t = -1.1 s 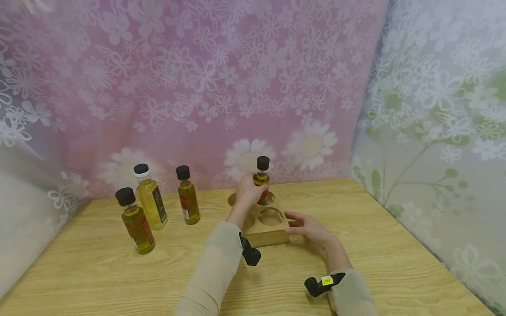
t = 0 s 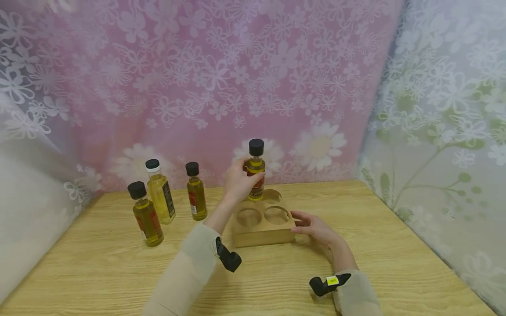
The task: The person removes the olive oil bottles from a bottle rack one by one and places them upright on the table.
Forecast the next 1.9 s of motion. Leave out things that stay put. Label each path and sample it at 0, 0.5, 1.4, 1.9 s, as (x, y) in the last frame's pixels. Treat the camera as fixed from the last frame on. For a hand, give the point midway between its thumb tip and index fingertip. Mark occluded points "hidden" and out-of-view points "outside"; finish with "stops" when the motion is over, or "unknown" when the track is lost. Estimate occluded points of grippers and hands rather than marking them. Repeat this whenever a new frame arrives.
olive oil bottle with red label and black cap: (255, 172) (229, 178) (196, 197) (188, 208)
left hand: (265, 165) (238, 170) (204, 190) (196, 200)

